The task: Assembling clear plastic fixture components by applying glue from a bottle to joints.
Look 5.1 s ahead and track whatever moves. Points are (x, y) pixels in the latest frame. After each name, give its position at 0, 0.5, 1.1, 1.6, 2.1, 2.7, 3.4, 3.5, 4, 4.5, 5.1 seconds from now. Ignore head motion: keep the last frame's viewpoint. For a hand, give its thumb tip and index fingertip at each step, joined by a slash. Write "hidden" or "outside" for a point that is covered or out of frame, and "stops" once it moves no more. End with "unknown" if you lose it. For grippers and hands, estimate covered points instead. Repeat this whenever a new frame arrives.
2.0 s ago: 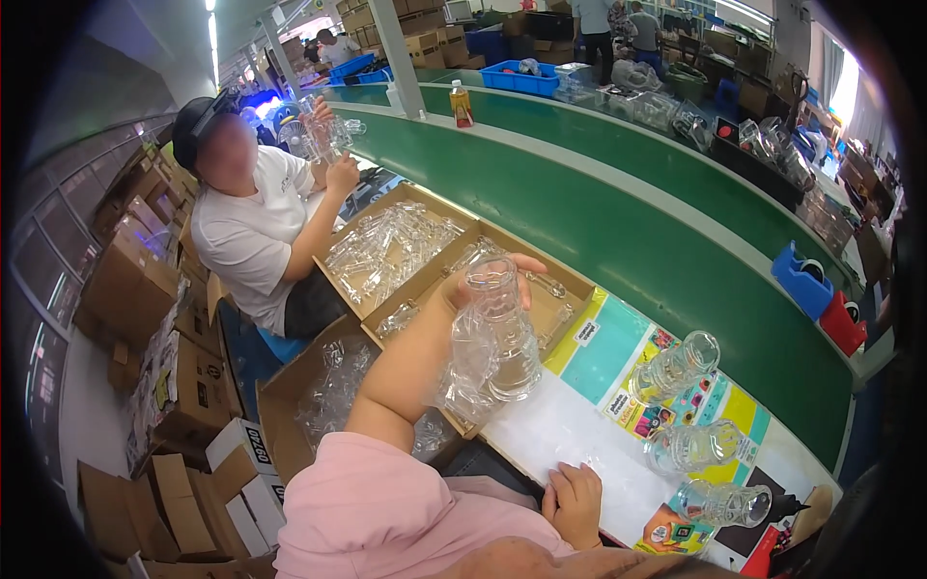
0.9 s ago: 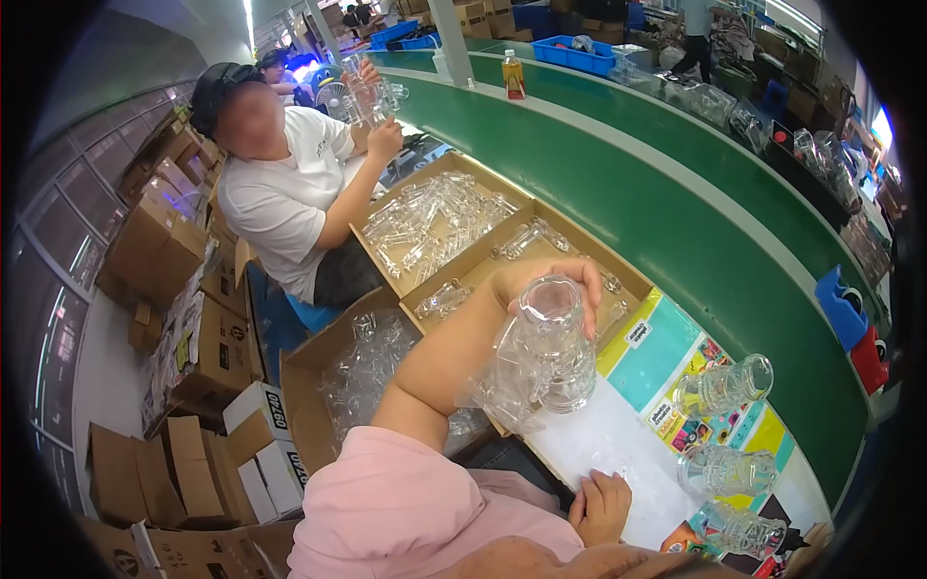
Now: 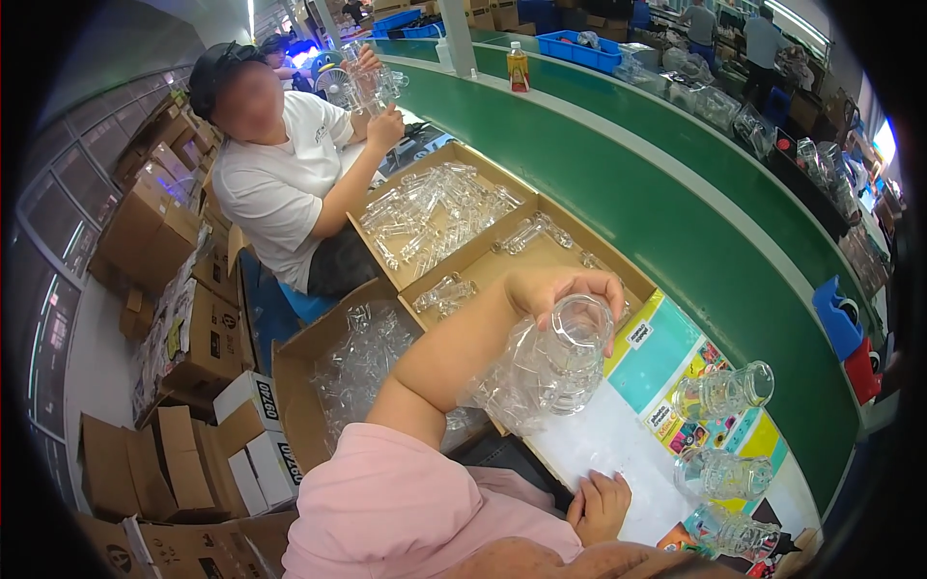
large clear plastic vessel: (572, 352) (581, 359) (581, 359) (653, 373) stops
clear plastic bag: (511, 385) (511, 386) (505, 387) (533, 426) (554, 432) (529, 537) (438, 411) (382, 356) hidden hidden hidden
left hand: (535, 329)/(618, 316) (552, 350)/(630, 333) (557, 343)/(638, 328) (650, 364)/(711, 306) (668, 379)/(669, 328) (597, 524)/(621, 497) (426, 408)/(424, 401) (368, 361)/(365, 344) (415, 430)/(422, 415) (481, 489)/(499, 472) (622, 479)/(646, 431)
right hand: (581, 495)/(585, 483) (581, 493)/(584, 482) (583, 487)/(585, 478) (585, 489)/(587, 481) (582, 498)/(584, 490) (534, 543)/(593, 514) (537, 533)/(544, 514) (544, 522)/(553, 503) (542, 524)/(556, 508) stops

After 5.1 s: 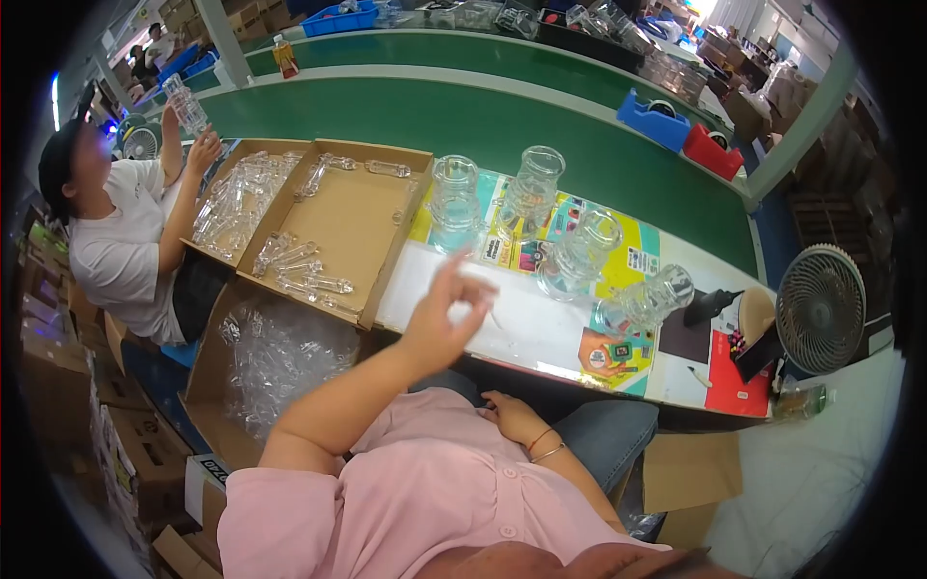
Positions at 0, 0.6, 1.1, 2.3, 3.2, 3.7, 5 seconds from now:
left hand: (482, 307)/(471, 254) (447, 399)/(458, 390) (560, 439)/(576, 428) (539, 191)/(529, 165) (453, 401)/(446, 393) (438, 361)/(431, 361) (196, 227)/(190, 219)
right hand: (482, 412)/(485, 397) (485, 406)/(487, 392) (478, 406)/(482, 392) (476, 406)/(480, 392) (481, 407)/(485, 395) (491, 408)/(496, 395) (637, 471)/(650, 464)

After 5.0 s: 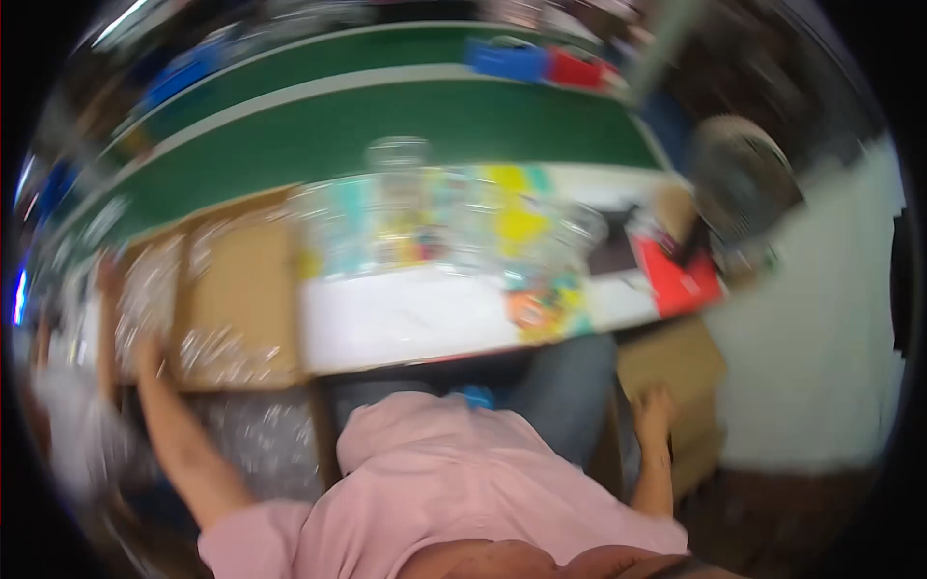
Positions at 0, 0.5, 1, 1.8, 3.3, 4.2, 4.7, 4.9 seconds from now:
black glue bottle: (617, 246) (617, 246) (625, 212) (560, 368) (580, 294) (548, 334) (550, 328) (550, 326)
small clear plastic tube: hidden hidden (208, 293) (485, 323) (479, 323) (471, 320) stops
left hand: (112, 354)/(104, 349) (135, 333)/(129, 327) (189, 309)/(183, 290) (461, 345)/(445, 317) (459, 357)/(434, 335) (455, 361)/(427, 340) stops
right hand: (620, 388)/(628, 377) (632, 283)/(658, 264) (606, 216)/(616, 218) (565, 418)/(534, 366) (632, 277)/(581, 255) (541, 360)/(561, 289) (549, 347)/(558, 286) (550, 345)/(557, 286)

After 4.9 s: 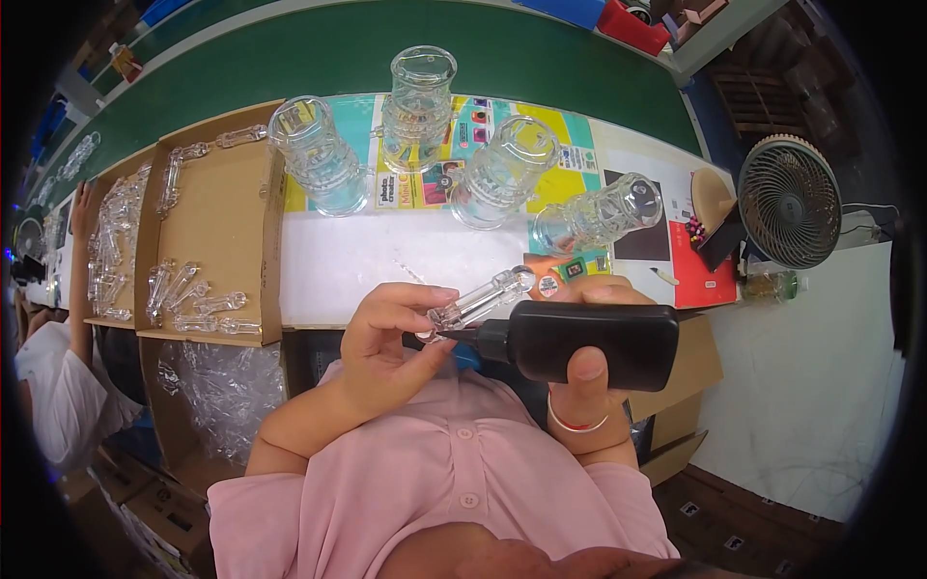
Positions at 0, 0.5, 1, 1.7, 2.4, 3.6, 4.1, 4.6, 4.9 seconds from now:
black glue bottle: (584, 345) (568, 374) (565, 382) (551, 400) (568, 365) (604, 287) (570, 275) (583, 264) (597, 283)
small clear plastic tube: (475, 303) (450, 302) (433, 316) (452, 355) (445, 329) (424, 220) stops
small clear plastic tube: hidden hidden hidden hidden hidden hidden hidden (170, 246) (290, 250)
left hand: (450, 345)/(424, 324) (437, 337)/(429, 316) (442, 342)/(429, 296) (435, 345)/(426, 293) (436, 340)/(422, 293) (373, 319)/(373, 299) (162, 301)/(156, 290) (172, 275)/(158, 252) (272, 289)/(256, 248)
right hand: (577, 365)/(596, 284) (533, 397)/(585, 323) (524, 409)/(585, 344) (504, 419)/(568, 378) (534, 394)/(583, 320) (650, 284)/(600, 256) (619, 270)/(585, 240) (568, 270)/(608, 240) (630, 286)/(618, 256)

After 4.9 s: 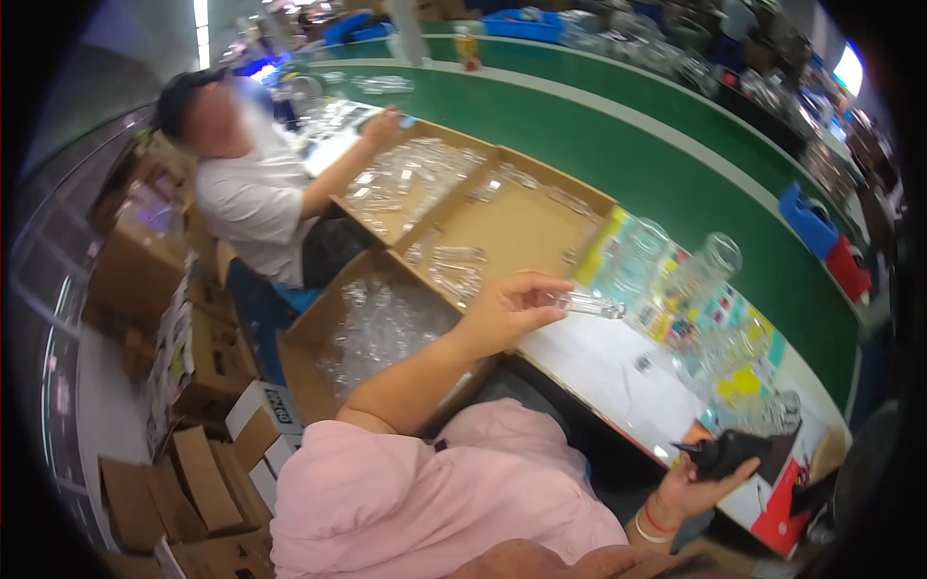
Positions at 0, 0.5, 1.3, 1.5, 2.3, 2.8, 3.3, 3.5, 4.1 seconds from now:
black glue bottle: (727, 453) (738, 474) (751, 486) (753, 486) (747, 497) (737, 500) (727, 495) (719, 497) (727, 488)
small clear plastic tube: (585, 304) (662, 387) (597, 412) (589, 418) (675, 430) (680, 441) (683, 435) stops
left hand: (554, 317)/(564, 285) (629, 391)/(638, 358) (611, 410)/(620, 388) (600, 411)/(608, 398) (671, 431)/(681, 415) (656, 448)/(681, 423) (657, 445)/(681, 416) stops
right hand: (746, 464)/(750, 442) (767, 485)/(761, 447) (779, 499)/(772, 469) (780, 497)/(774, 466) (769, 511)/(772, 472) (745, 517)/(764, 483) (699, 523)/(752, 485) (683, 537)/(739, 491) (707, 525)/(747, 477)

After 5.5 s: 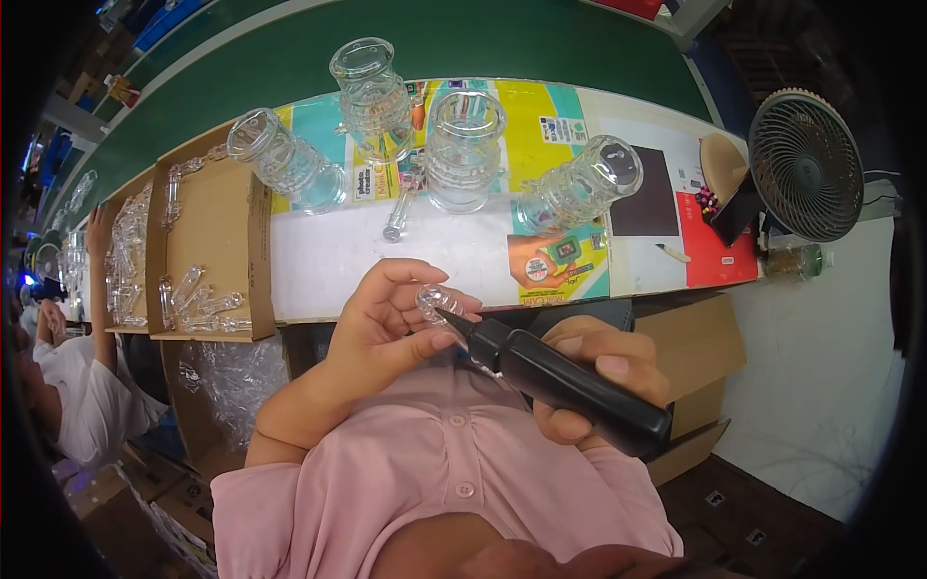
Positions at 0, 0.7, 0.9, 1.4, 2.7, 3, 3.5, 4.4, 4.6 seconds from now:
large clear plastic vessel: (287, 162) (287, 162) (287, 162) (287, 162) (287, 162) (287, 162) (296, 154) (338, 336) (361, 339)
black glue bottle: (572, 386) (547, 389) (544, 392) (586, 350) (683, 200) stops
small clear plastic tube: (461, 330) (440, 310) (442, 306) (450, 300) (527, 285) (495, 330) (480, 329) (453, 364) (455, 363)
left hand: (446, 342)/(439, 276) (441, 337)/(430, 277) (441, 331)/(424, 277) (442, 326)/(429, 279) (519, 287)/(512, 261) (478, 322)/(464, 302) (331, 190)/(293, 165) (386, 426)/(336, 294) (402, 417)/(353, 296)
right hand: (542, 439)/(608, 363) (505, 426)/(574, 385) (503, 423)/(571, 389) (564, 392)/(609, 314) (690, 252)/(662, 205) (504, 348)/(512, 276) (511, 293)/(479, 256) (457, 376)/(474, 317) (449, 372)/(473, 329)

